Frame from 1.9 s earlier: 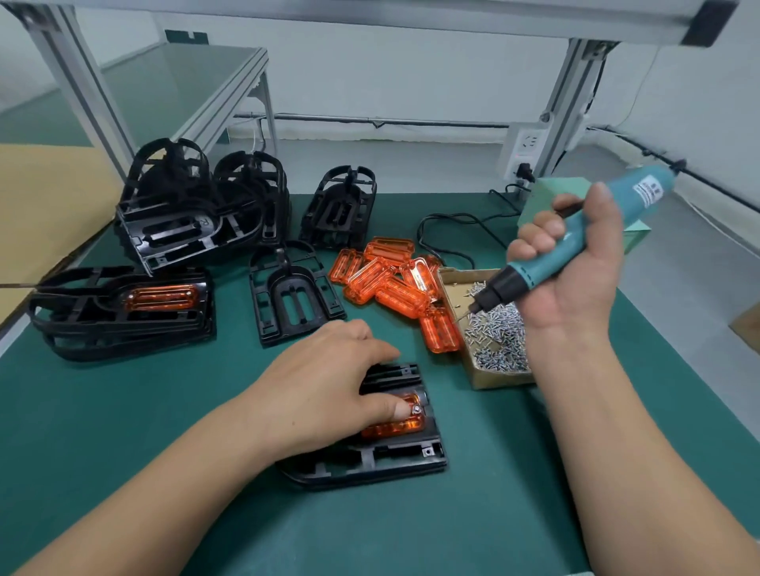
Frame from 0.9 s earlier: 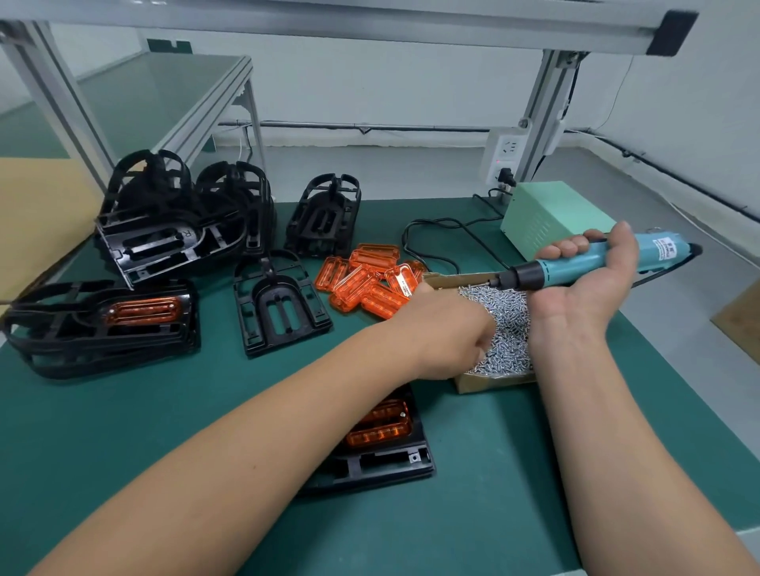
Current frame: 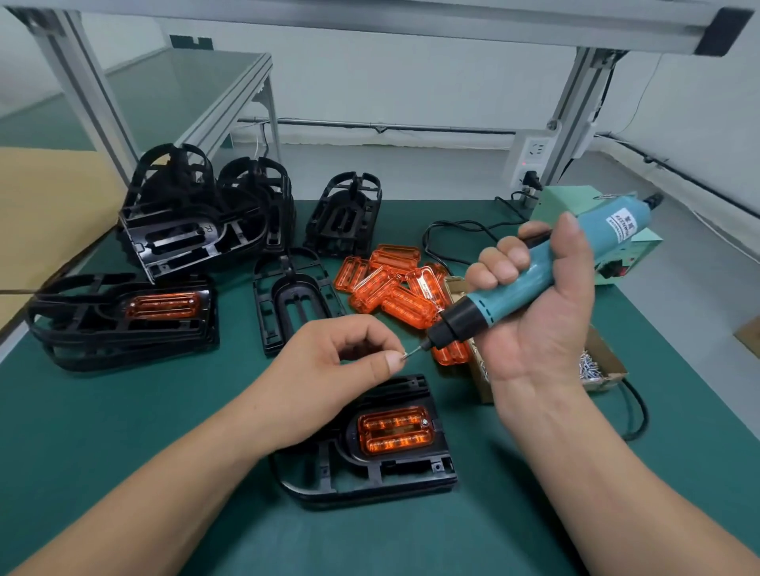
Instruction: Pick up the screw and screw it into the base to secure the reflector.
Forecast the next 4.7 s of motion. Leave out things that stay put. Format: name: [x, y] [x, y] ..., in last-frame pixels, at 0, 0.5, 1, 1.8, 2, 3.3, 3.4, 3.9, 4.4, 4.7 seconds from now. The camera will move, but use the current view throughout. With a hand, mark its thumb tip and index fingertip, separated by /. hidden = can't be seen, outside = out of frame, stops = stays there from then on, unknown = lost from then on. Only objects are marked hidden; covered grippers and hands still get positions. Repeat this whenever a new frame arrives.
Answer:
teal electric screwdriver: [544, 268] [545, 269] [545, 267] [538, 269] [545, 265] [538, 268] [538, 267] [538, 269] [539, 263] [526, 270]
left hand: [397, 360]/[397, 361] [394, 356]/[394, 356] [396, 357]/[394, 357] [391, 353]/[392, 353] [390, 347]/[390, 348] [393, 355]/[393, 356] [397, 356]/[394, 358] [394, 359]/[391, 359] [386, 357]/[390, 362] [390, 356]/[383, 369]
right hand: [552, 217]/[526, 235] [556, 217]/[533, 236] [560, 214]/[528, 233] [561, 216]/[525, 233] [570, 213]/[532, 231] [563, 215]/[527, 232] [559, 215]/[524, 233] [558, 216]/[524, 233] [536, 215]/[514, 232] [528, 220]/[501, 238]

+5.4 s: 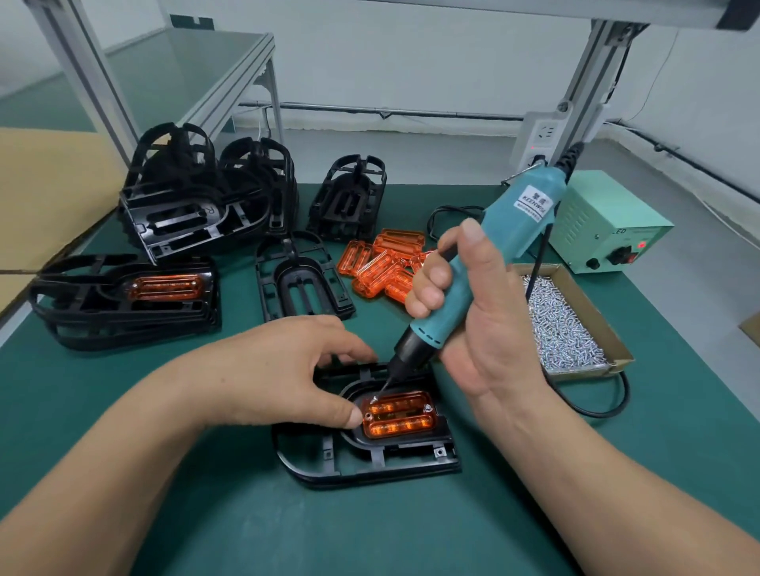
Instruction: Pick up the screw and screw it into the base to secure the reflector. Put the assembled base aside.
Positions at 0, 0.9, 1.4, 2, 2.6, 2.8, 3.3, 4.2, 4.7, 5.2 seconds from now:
teal electric screwdriver: [484, 264] [474, 253] [413, 245] [419, 257] [541, 236] [546, 241] [538, 239] [534, 240] [540, 239] [566, 235]
black plastic base with orange reflector: [368, 428] [367, 427] [366, 429] [366, 431] [368, 427] [335, 409] [173, 360] [148, 396] [121, 390] [121, 390]
black plastic base: [302, 283] [302, 283] [302, 283] [302, 283] [302, 283] [302, 283] [302, 283] [302, 283] [305, 286] [365, 375]
left hand: [358, 418]/[378, 359] [361, 410]/[385, 356] [364, 413]/[367, 391] [362, 411]/[376, 382] [369, 375]/[373, 371] [339, 349]/[361, 342] [170, 295]/[190, 285] [165, 343]/[173, 311] [255, 311]/[312, 289] [404, 413]/[415, 376]
right hand: [456, 227]/[442, 248] [411, 261]/[406, 275] [350, 258]/[357, 294] [358, 283]/[337, 286] [547, 190]/[518, 209] [558, 188]/[530, 209] [537, 195]/[515, 217] [530, 196]/[508, 219] [538, 193]/[515, 213] [568, 187]/[547, 207]

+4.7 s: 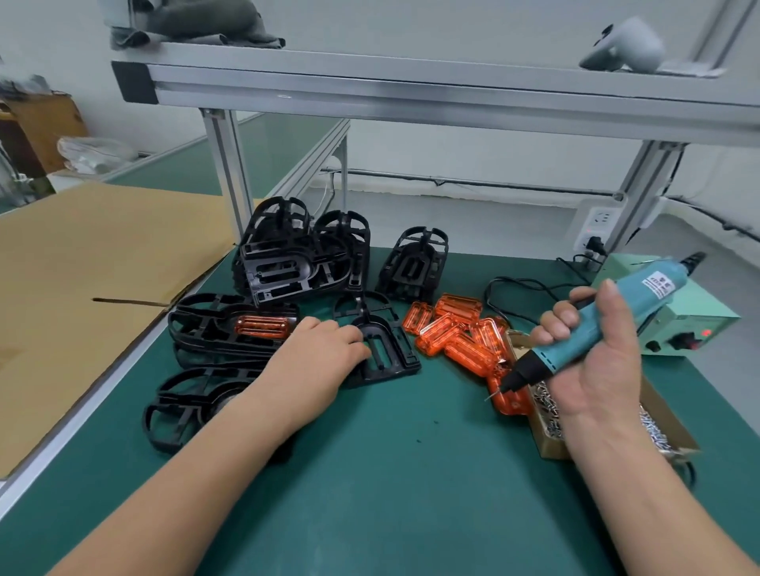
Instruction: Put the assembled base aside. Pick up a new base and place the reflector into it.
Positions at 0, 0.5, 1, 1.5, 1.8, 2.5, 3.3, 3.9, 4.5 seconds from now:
teal electric screwdriver: [600, 321] [624, 319] [647, 323] [651, 324] [650, 323] [644, 322] [641, 323] [639, 325] [635, 326]
black plastic base: [378, 340] [440, 426] [481, 463] stops
orange reflector: [470, 355] [470, 355] [484, 361] [485, 373] [454, 408] [464, 417] [452, 416] [478, 442] [482, 454]
left hand: [332, 356]/[381, 343] [465, 469]/[475, 435] [522, 404]/[496, 368] [498, 389]/[509, 363] [454, 441]/[464, 396] [451, 438]/[461, 398] [440, 389]/[457, 355] [486, 415]/[490, 408] [478, 448]/[494, 427]
right hand: [597, 281]/[576, 295] [626, 278]/[606, 293] [659, 281]/[637, 294] [661, 282]/[640, 296] [661, 280]/[640, 294] [653, 282]/[631, 295] [649, 283]/[632, 297] [642, 284]/[627, 298] [639, 285]/[624, 299]

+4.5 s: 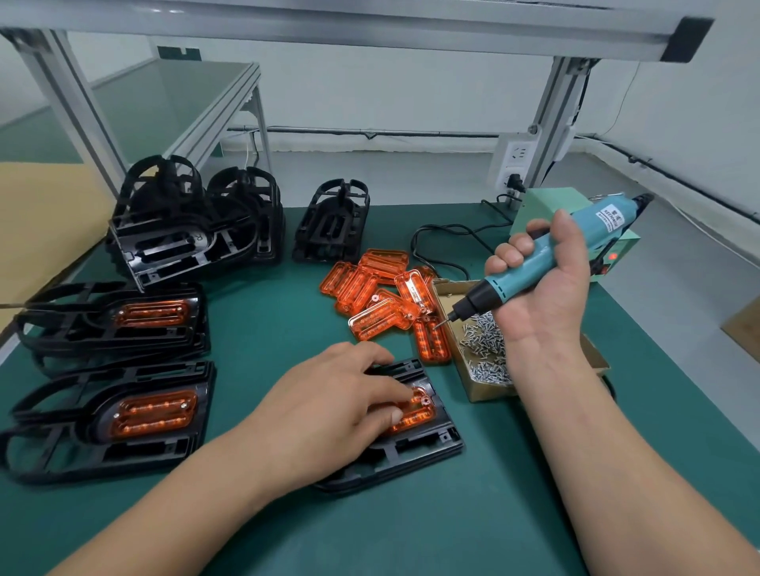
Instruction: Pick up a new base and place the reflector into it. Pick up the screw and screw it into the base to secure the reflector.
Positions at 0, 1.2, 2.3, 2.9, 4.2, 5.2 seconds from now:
teal electric screwdriver: [546, 258] [633, 264] [615, 259] [528, 257] [501, 270] [500, 263]
orange reflector: [410, 411] [400, 426] stops
left hand: [404, 406]/[420, 381] [502, 372]/[499, 362] [416, 276]/[424, 281] [374, 346]/[384, 345] [378, 363]/[381, 351] [372, 368]/[383, 340]
right hand: [548, 216]/[535, 231] [657, 224]/[635, 242] [635, 216]/[614, 232] [556, 208]/[519, 225] [520, 219]/[485, 237] [514, 214]/[478, 231]

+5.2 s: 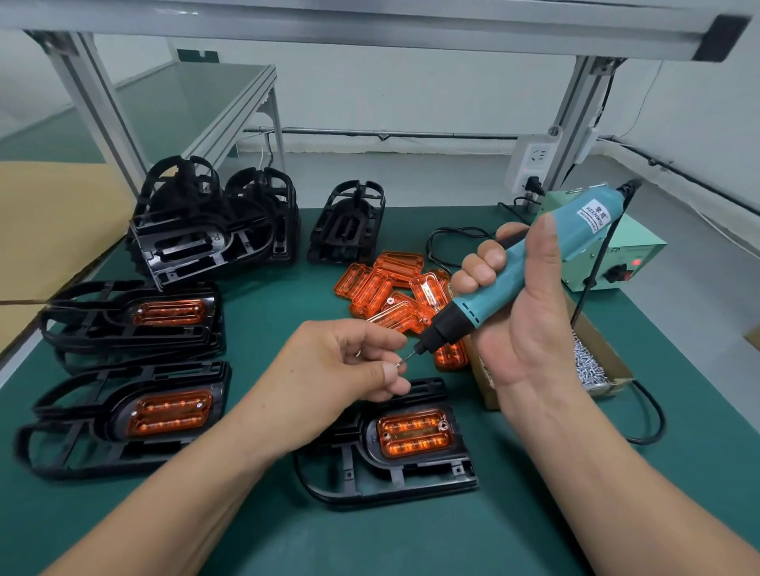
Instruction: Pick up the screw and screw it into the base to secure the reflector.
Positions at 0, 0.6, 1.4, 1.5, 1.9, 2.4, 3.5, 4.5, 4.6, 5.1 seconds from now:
teal electric screwdriver: [522, 268] [516, 282] [556, 283] [551, 281] [548, 279] [545, 279] [508, 274] [537, 282] [537, 282] [549, 279]
small silver screw: [401, 363] [405, 367] [451, 400] [446, 410] [445, 416] [445, 422] hidden [443, 428] stops
left hand: [388, 372]/[399, 344] [396, 372]/[401, 346] [418, 415]/[396, 376] [419, 415]/[395, 377] [417, 416]/[394, 381] [416, 414]/[393, 382] [417, 414]/[394, 381] [388, 329]/[373, 352] [385, 327]/[377, 353] [404, 382]/[414, 365]
right hand: [539, 218]/[500, 235] [536, 225]/[501, 244] [555, 237]/[530, 259] [543, 244]/[519, 266] [528, 251]/[506, 271] [519, 260]/[489, 278] [456, 294]/[436, 303] [533, 237]/[511, 254] [534, 237]/[512, 253] [563, 228]/[536, 246]

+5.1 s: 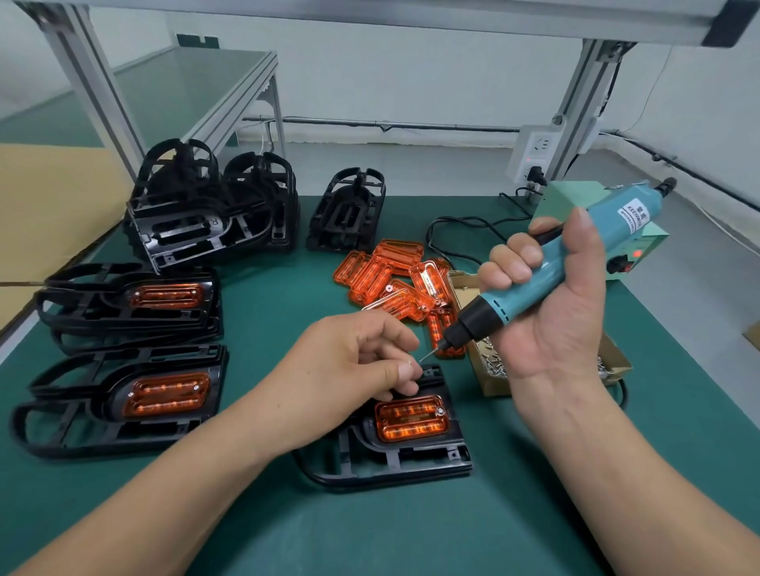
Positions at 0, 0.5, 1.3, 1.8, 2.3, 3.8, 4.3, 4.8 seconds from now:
teal electric screwdriver: [550, 265] [544, 267] [541, 264] [525, 274] [487, 281] [379, 268] [419, 265] [531, 246]
small silver screw: [418, 363] [416, 367] [412, 369] [402, 384] [390, 402] hidden hidden hidden
left hand: [402, 367]/[412, 350] [407, 377]/[415, 355] [409, 377]/[416, 352] [422, 378]/[423, 336] [366, 420]/[378, 372] [366, 416]/[367, 382] [368, 413]/[370, 384] [380, 417]/[385, 350]
right hand: [565, 213]/[537, 230] [548, 217]/[522, 234] [539, 218]/[509, 237] [534, 228]/[496, 245] [467, 245]/[443, 264] [323, 295]/[342, 327] [369, 277]/[348, 285] [557, 200]/[507, 217]

